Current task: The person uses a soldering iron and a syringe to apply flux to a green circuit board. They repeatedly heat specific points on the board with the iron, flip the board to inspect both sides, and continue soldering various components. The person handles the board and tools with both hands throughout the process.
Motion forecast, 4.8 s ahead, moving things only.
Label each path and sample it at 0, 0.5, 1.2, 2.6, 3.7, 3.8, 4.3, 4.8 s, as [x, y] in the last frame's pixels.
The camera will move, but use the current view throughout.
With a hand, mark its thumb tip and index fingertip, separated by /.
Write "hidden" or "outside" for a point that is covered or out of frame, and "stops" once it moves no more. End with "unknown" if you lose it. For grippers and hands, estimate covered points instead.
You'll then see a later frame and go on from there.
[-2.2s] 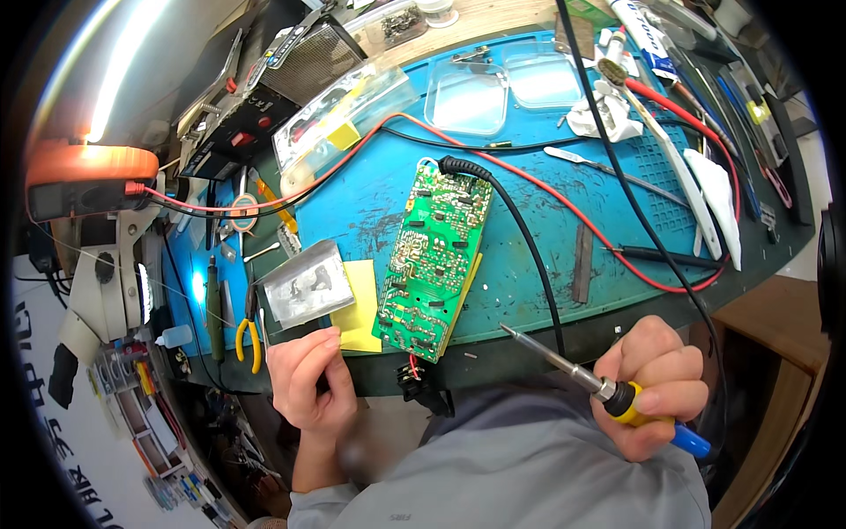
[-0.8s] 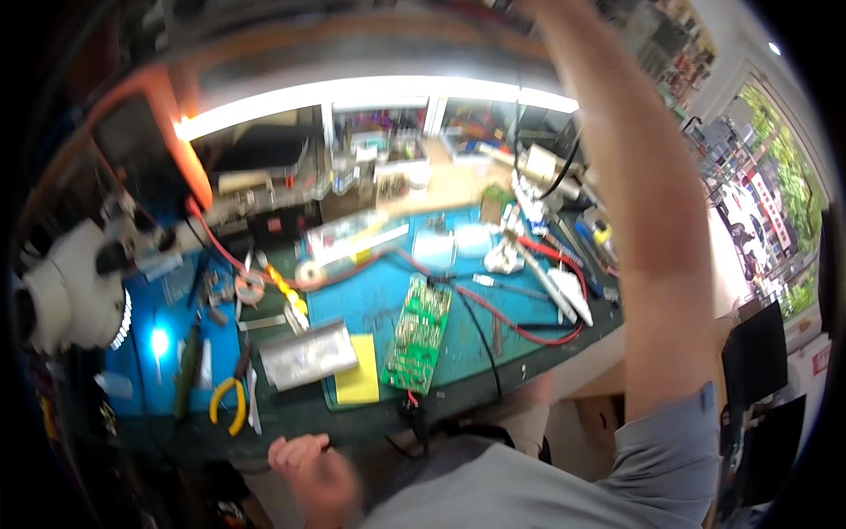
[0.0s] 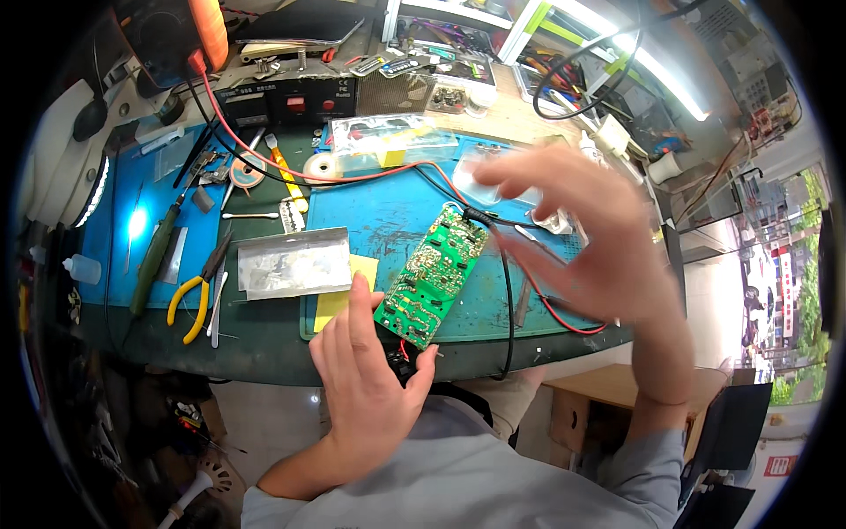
green circuit board: [431, 276] [432, 298] [435, 307] [512, 290] [508, 303] [505, 301] [463, 302] [431, 306]
left hand: [419, 353]/[357, 278] [409, 362]/[359, 274] [389, 349]/[380, 310] [472, 362]/[479, 341] [483, 385]/[494, 368] [479, 386]/[489, 369] [436, 378]/[442, 361] [350, 340]/[357, 320]
right hand: [513, 224]/[500, 154] [468, 312]/[436, 251] [466, 315]/[442, 257] [487, 278]/[523, 246] [476, 299]/[519, 266] [474, 304]/[515, 267] [471, 313]/[476, 260] [470, 315]/[454, 248]

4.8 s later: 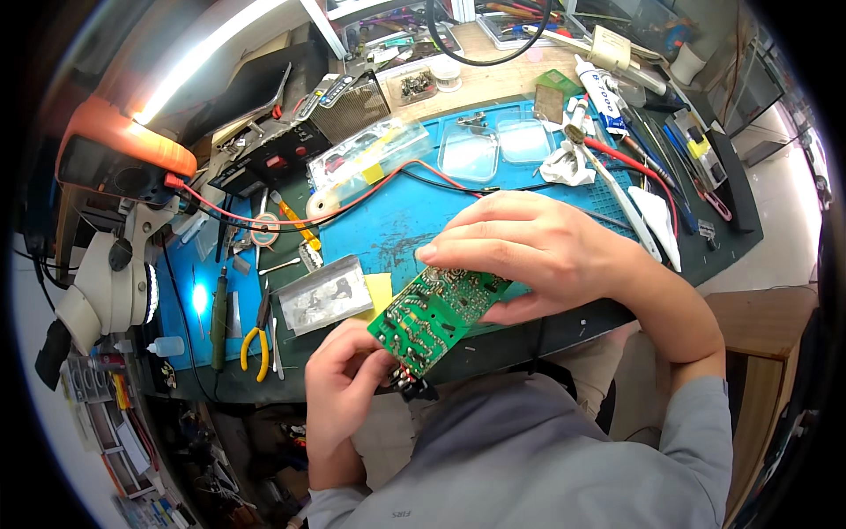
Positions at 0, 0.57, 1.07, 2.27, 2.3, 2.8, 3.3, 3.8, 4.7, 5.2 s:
green circuit board: [443, 307] [451, 300] [460, 289] [533, 313] [537, 311] [548, 298] [557, 307] [540, 302] [458, 318] [492, 320]
left hand: [384, 351]/[389, 331] [444, 359]/[384, 295] [442, 352]/[392, 292] [521, 377]/[474, 321] [523, 377]/[481, 318] [541, 390]/[552, 362] [550, 397]/[569, 374] [542, 388]/[543, 364] [419, 371]/[406, 306] [468, 419]/[438, 313]
right hand: [489, 305]/[428, 254] [491, 310]/[422, 253] outside [540, 319]/[563, 289] [547, 317]/[572, 290] [578, 345]/[607, 328] [599, 353]/[621, 347] [561, 329]/[585, 332] [492, 341]/[477, 320] [514, 343]/[501, 307]

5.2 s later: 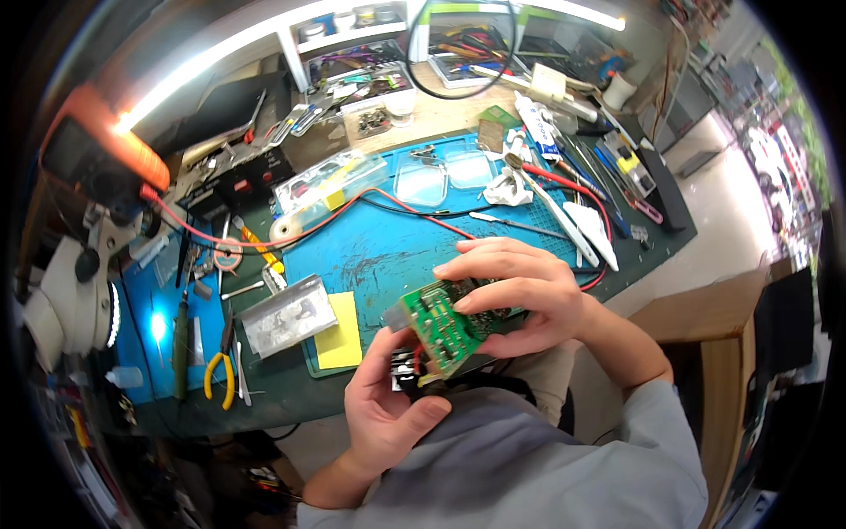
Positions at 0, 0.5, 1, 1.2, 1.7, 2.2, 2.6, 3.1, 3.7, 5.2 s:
green circuit board: [456, 320] [508, 319] [417, 323] [421, 318] [426, 305] stops
blue and yellow soldering iron: hidden hidden hidden hidden hidden hidden hidden [619, 209] [628, 211] [646, 216]
thin solder wire: hidden hidden hidden hidden hidden hidden hidden [178, 324] [202, 283] hidden
left hand: [447, 412]/[405, 321] [507, 417]/[456, 320] [404, 437]/[363, 389] [374, 430]/[353, 403] [310, 413]/[301, 394] [218, 396]/[214, 380] [215, 386]/[210, 381] [287, 362]/[293, 348] [289, 299]/[297, 283] [522, 152]/[489, 140]
right hand: [476, 341]/[465, 305] [529, 349]/[514, 292] [461, 329]/[424, 310] [458, 330]/[425, 313] unknown

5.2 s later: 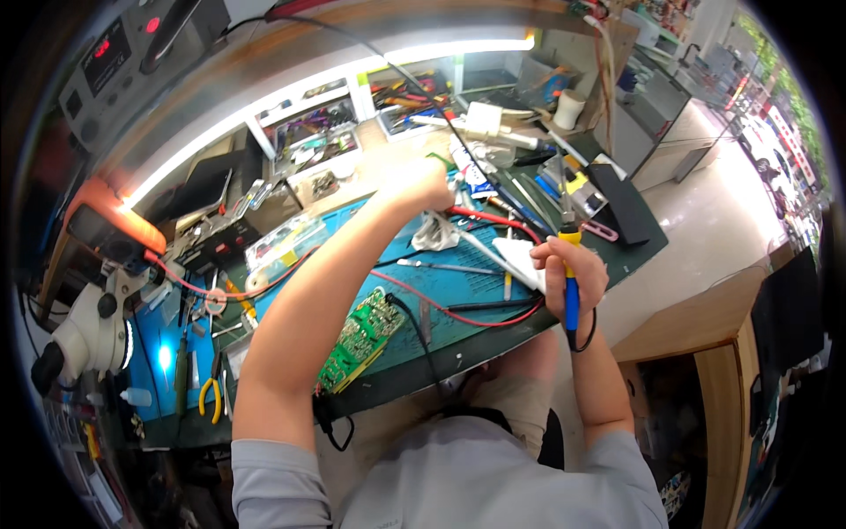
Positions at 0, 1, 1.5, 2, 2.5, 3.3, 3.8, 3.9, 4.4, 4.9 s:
blue and yellow soldering iron: [570, 241] [411, 361] [413, 377] [409, 379] [402, 377] stops
flux syringe with pink tip: hidden [270, 383] [287, 368] [289, 363] stops
left hand: [455, 196]/[427, 188] [259, 380]/[250, 377] [275, 365]/[266, 351] [276, 362]/[270, 345] stops
right hand: [548, 252]/[549, 239] [413, 402]/[407, 353] [412, 385]/[411, 365] [419, 387]/[407, 367] [411, 378]/[400, 366] stops

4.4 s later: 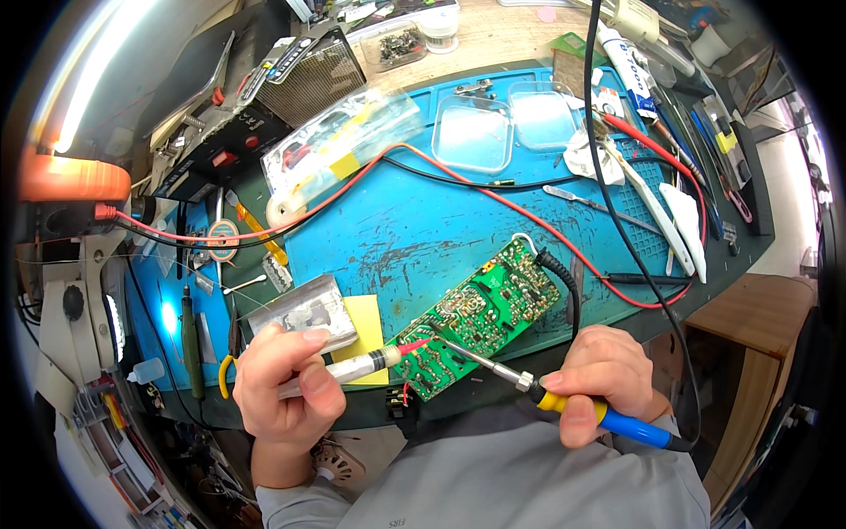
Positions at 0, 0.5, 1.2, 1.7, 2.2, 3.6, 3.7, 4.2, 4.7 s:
blue and yellow soldering iron: [550, 398] [551, 398] [543, 392] [547, 389] [548, 392] [564, 388] stops
flux syringe with pink tip: [354, 368] [361, 367] [400, 238] stops
thin solder wire: hidden hidden hidden [175, 297] [213, 300] [238, 311] stops
left hand: [323, 360]/[306, 334] [331, 367]/[314, 331] [383, 284]/[371, 246] [303, 306]/[298, 292] [370, 340]/[362, 335] [401, 355]/[392, 344] stops
right hand: [560, 394]/[552, 378] [560, 393]/[551, 379] [557, 382]/[549, 376] [560, 376]/[551, 370] [561, 381]/[552, 373] [573, 379]/[563, 371] stops

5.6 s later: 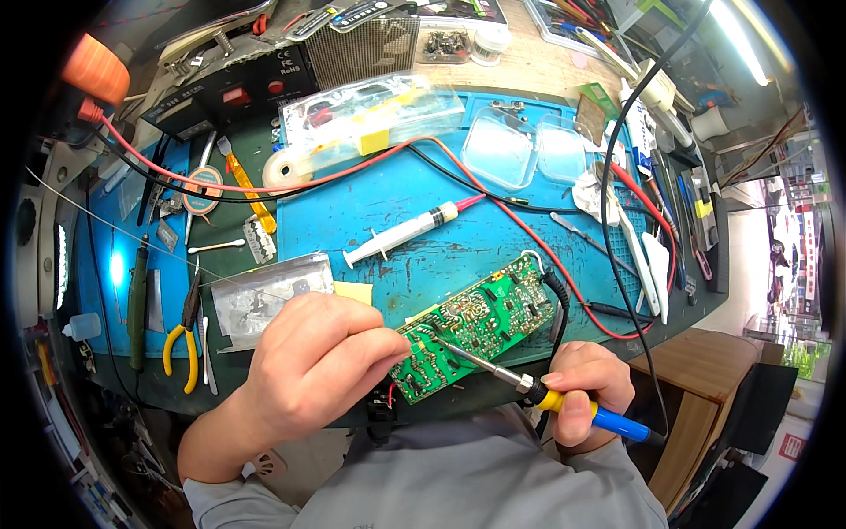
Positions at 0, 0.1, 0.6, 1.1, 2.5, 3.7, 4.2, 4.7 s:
right hand: [559, 392]/[550, 378] [560, 392]/[553, 377] [559, 390]/[550, 380] [558, 395]/[550, 380] [541, 414]/[545, 397] [549, 417]/[547, 394] [548, 419]/[550, 395] [542, 419]/[543, 398]

